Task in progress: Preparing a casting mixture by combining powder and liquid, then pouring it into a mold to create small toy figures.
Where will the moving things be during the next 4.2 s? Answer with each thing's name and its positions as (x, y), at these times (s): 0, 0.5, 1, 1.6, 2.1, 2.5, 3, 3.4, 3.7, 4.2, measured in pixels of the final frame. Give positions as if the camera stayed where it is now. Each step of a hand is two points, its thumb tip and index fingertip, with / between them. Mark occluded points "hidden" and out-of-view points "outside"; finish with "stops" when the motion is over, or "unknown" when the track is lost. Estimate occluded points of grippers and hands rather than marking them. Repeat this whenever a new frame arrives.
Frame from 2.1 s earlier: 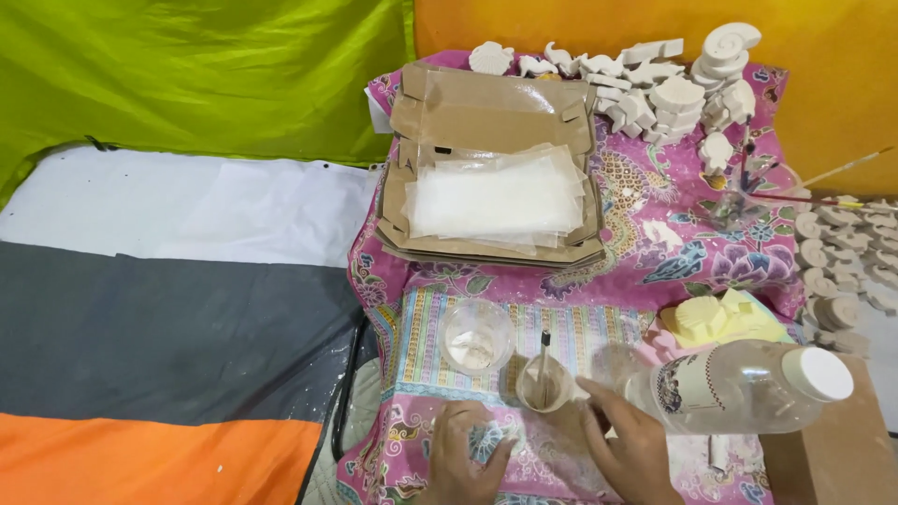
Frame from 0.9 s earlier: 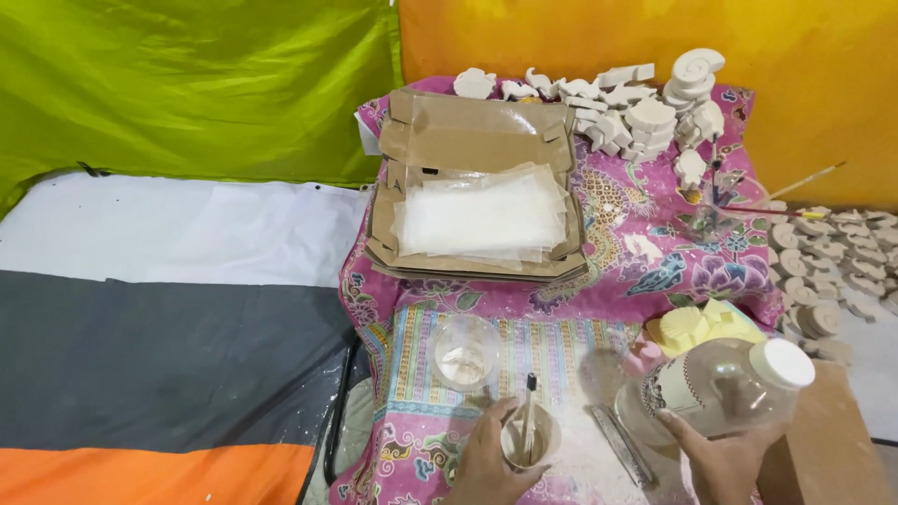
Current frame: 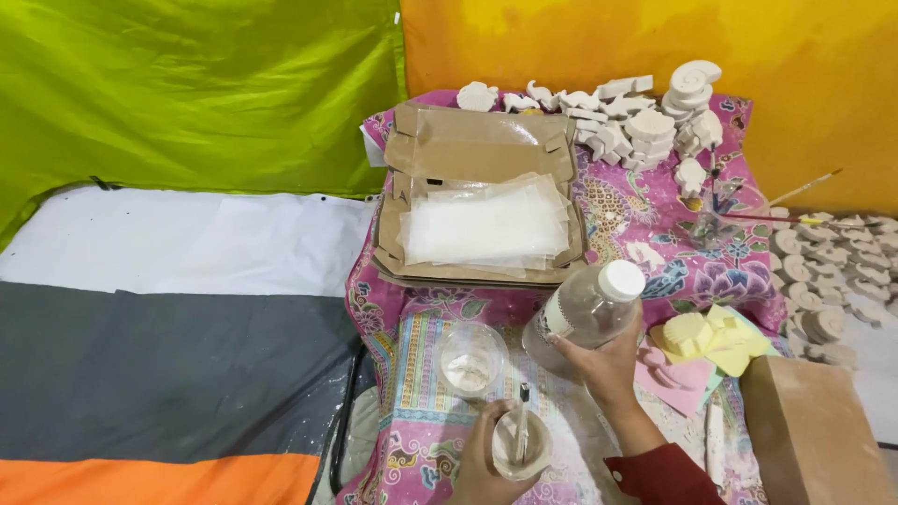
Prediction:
small plaster-stained mixing cup: (521, 445) (519, 441) (555, 428) (556, 419) (557, 420) (549, 433) (550, 437) (541, 416) (536, 417) (542, 428)
black-tipped stirring stick: (522, 421) (521, 414) (564, 398) (533, 386) (571, 411) (581, 433) (574, 431) (574, 440) (557, 447) (517, 441)
left hand: (541, 464)/(513, 405) (540, 463)/(517, 409) (577, 454)/(561, 404) (574, 438)/(531, 378) (580, 449)/(558, 395) (575, 448)/(554, 409) (569, 445)/(555, 427) (570, 436)/(535, 381) (565, 429)/(524, 371) (567, 442)/(531, 373)
right hand: (554, 342)/(621, 281) (631, 374)/(683, 328) (540, 475)/(572, 390) (568, 439)/(564, 417) (554, 464)/(561, 393) (553, 463)/(553, 398) (554, 459)/(549, 407) (566, 457)/(560, 422) (547, 474)/(553, 426) (569, 454)/(565, 407)

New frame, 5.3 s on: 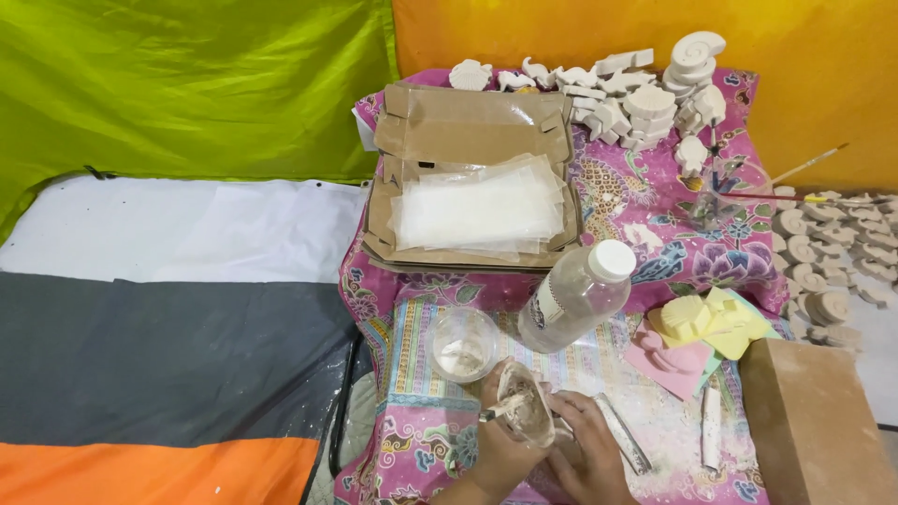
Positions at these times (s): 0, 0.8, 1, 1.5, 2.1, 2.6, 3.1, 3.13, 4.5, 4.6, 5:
small plaster-stained mixing cup: (523, 407) (538, 426) (540, 428) (559, 435) (656, 381) (665, 386) (670, 393) (673, 393) (734, 393) (734, 391) (668, 431)
black-tipped stirring stick: (504, 408) (582, 456) (586, 455) (592, 462) (787, 483) (743, 429) (754, 447) (760, 451) (790, 477) (792, 471) outside
left hand: (554, 433)/(509, 364) (564, 429)/(517, 377) (561, 430)/(520, 378) (585, 449)/(548, 389) (652, 419)/(630, 355) (663, 423)/(642, 354) (664, 426)/(650, 361) (664, 425)/(651, 363) (712, 372)/(778, 402) (733, 395)/(784, 396) (655, 451)/(658, 388)
right hand: (545, 451)/(546, 402) (571, 461)/(574, 447) (578, 454)/(583, 442) (582, 455)/(587, 446) outside (750, 441)/(756, 432) (769, 456)/(773, 453) (775, 458)/(779, 456) (782, 462)/(790, 463) (791, 467)/(800, 466) outside

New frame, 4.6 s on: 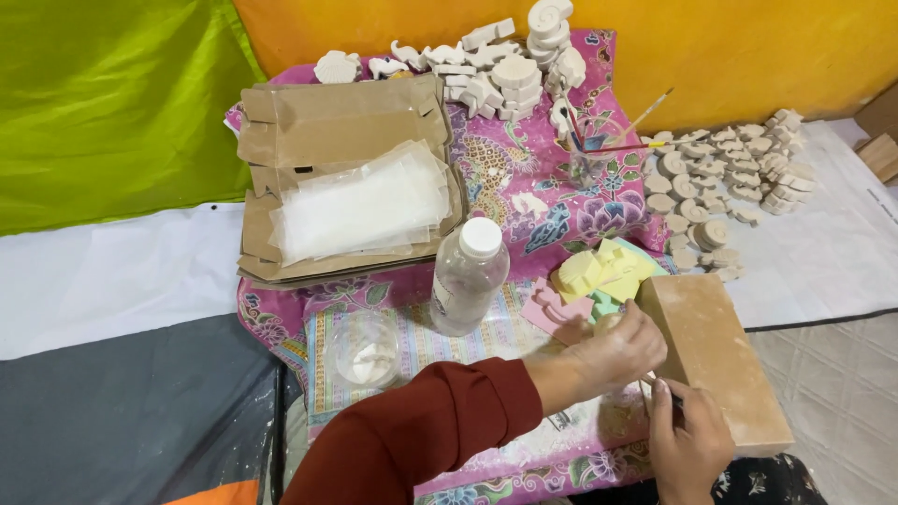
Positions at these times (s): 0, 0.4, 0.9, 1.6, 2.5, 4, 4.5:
small plaster-stained mixing cup: (612, 330) (551, 385) (474, 405) (442, 401) stops
black-tipped stirring stick: (662, 390) (677, 435) (494, 415) (521, 383) (457, 405) stops
clear cup of white powder: (366, 351) (366, 351) (366, 351) (366, 351) (360, 361) (381, 381) (383, 372)
clear plastic spoon: hidden hidden hidden hidden hidden (388, 392) (408, 364)
left hand: (611, 334)/(649, 324) (545, 407)/(536, 348) (494, 426)/(470, 378) (460, 437)/(420, 390) (390, 367)/(314, 336) (403, 386)/(360, 365) (402, 376)/(350, 354)
right hand: (662, 386)/(668, 383) (739, 460)/(710, 461) (514, 421)/(507, 418) (542, 398)/(541, 375) (436, 400)/(431, 361) (391, 406)/(390, 402) (448, 343)/(442, 350)

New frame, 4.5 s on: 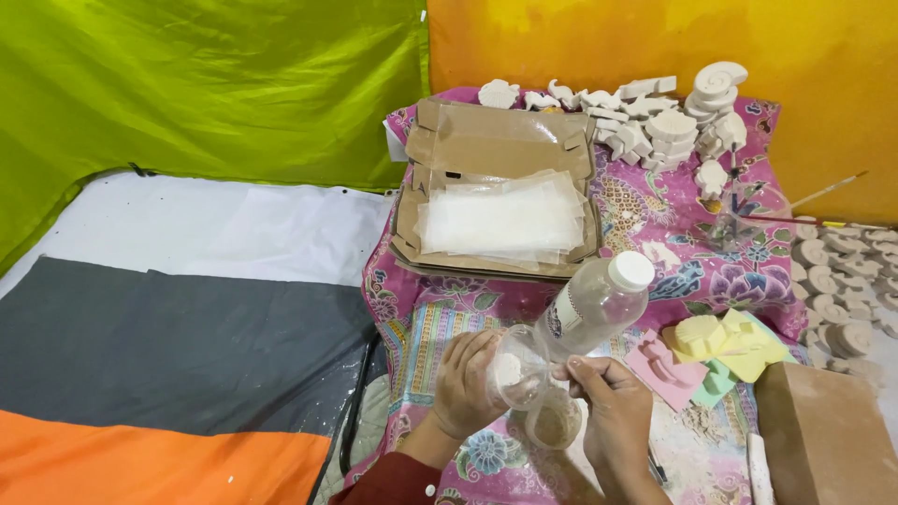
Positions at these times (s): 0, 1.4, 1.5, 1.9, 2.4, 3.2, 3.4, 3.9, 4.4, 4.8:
clear cup of white powder: (516, 370) (505, 373) (509, 377) (514, 394) (515, 385) (500, 372) (499, 373) (504, 389) (512, 391) (510, 382)
clear plastic spoon: (533, 372) (598, 410) (576, 408) (517, 399) (531, 392) (562, 432) (567, 428) (507, 390) (515, 387) (537, 385)
left hand: (532, 380)/(496, 344) (531, 387)/(483, 343) (533, 396)/(488, 348) (532, 403)/(506, 366) (538, 400)/(501, 357) (527, 384)/(477, 342) (528, 385)/(480, 343) (531, 407)/(490, 354) (535, 403)/(500, 362) (532, 394)/(493, 353)
right hand: (578, 365)/(571, 369) (646, 444)/(648, 448) (621, 446)/(618, 442) (526, 414)/(526, 405) (571, 392)/(566, 393) (578, 471)/(578, 463) (600, 468)/(596, 457) (522, 398)/(520, 385) (534, 392)/(527, 386) (588, 387)/(582, 382)

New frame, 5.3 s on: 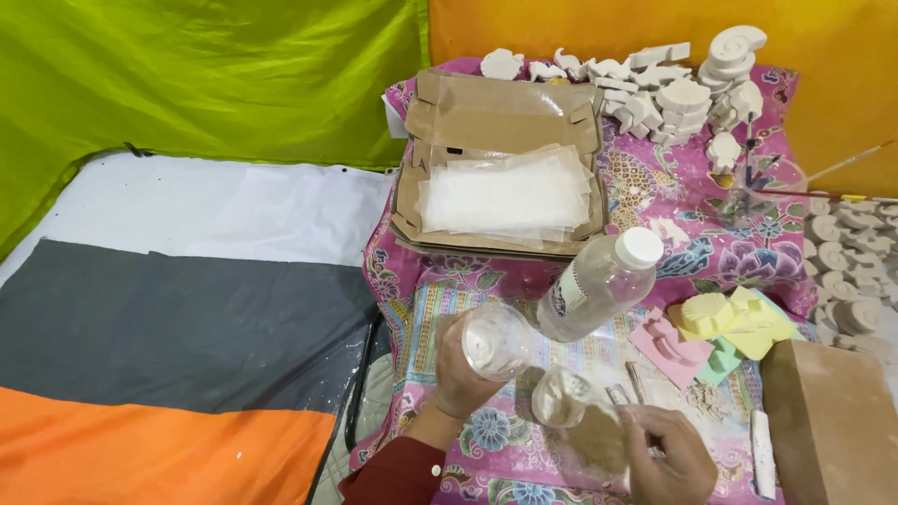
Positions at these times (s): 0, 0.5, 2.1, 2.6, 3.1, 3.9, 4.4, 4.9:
clear plastic water bottle: (598, 286) (598, 286) hidden hidden (664, 426) (657, 438) (644, 441) (636, 433)
white bottle cap: (640, 248) (640, 248) (672, 384) (694, 454) (649, 375) (527, 385) (531, 407) (528, 407)
clear cup of white powder: (495, 342) (472, 308) (504, 283) stops
clear plastic spoon: (588, 397) (575, 416) stops
left hand: (523, 356)/(472, 315) (507, 326)/(449, 284) (641, 387)/(728, 349) (654, 456)/(745, 438) (668, 406)/(655, 335) (518, 364)/(540, 382) (523, 393)/(533, 403) (513, 387)/(529, 397)
right hand: (628, 420)/(628, 420) (611, 459)/(603, 428) unknown

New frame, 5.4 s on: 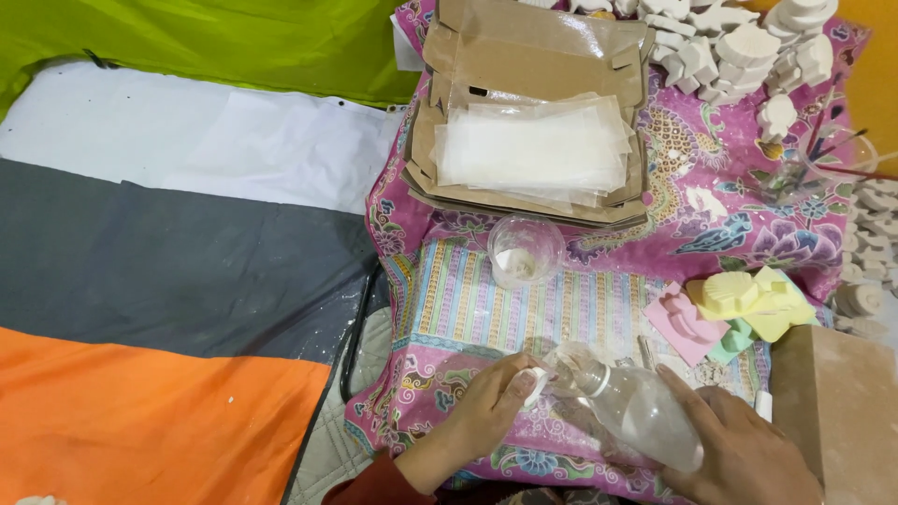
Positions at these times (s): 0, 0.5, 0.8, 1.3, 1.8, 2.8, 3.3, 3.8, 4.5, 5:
clear plastic water bottle: (643, 414) (642, 410) (641, 409) (641, 408) (640, 409) (679, 428) (713, 446) (749, 464) (690, 268) (694, 261)
white bottle cap: (535, 384) (534, 385) (534, 385) (532, 385) (533, 387) (680, 385) (769, 409) (841, 428) (751, 232) (765, 225)
small plaster-stained mixing cup: (565, 370) (565, 371) (565, 370) (565, 369) (564, 372) (596, 410) (624, 443) (624, 443) (573, 374) (581, 372)
clear plastic spoon: hidden hidden hidden hidden hidden hidden (645, 467) (645, 467) (585, 396) (604, 389)
left hand: (530, 372)/(545, 374) (531, 373)/(544, 374) (530, 372)/(544, 373) (528, 373)/(540, 369) (528, 375)/(542, 377) (700, 409)/(639, 385) outside (626, 504)/(627, 399) (571, 415)/(542, 315) (572, 395)/(555, 319)
right hand: (659, 472)/(667, 372) (653, 464)/(667, 368) (651, 462)/(666, 366) (660, 465)/(667, 366) (652, 465)/(667, 367) (664, 474)/(742, 392) unknown

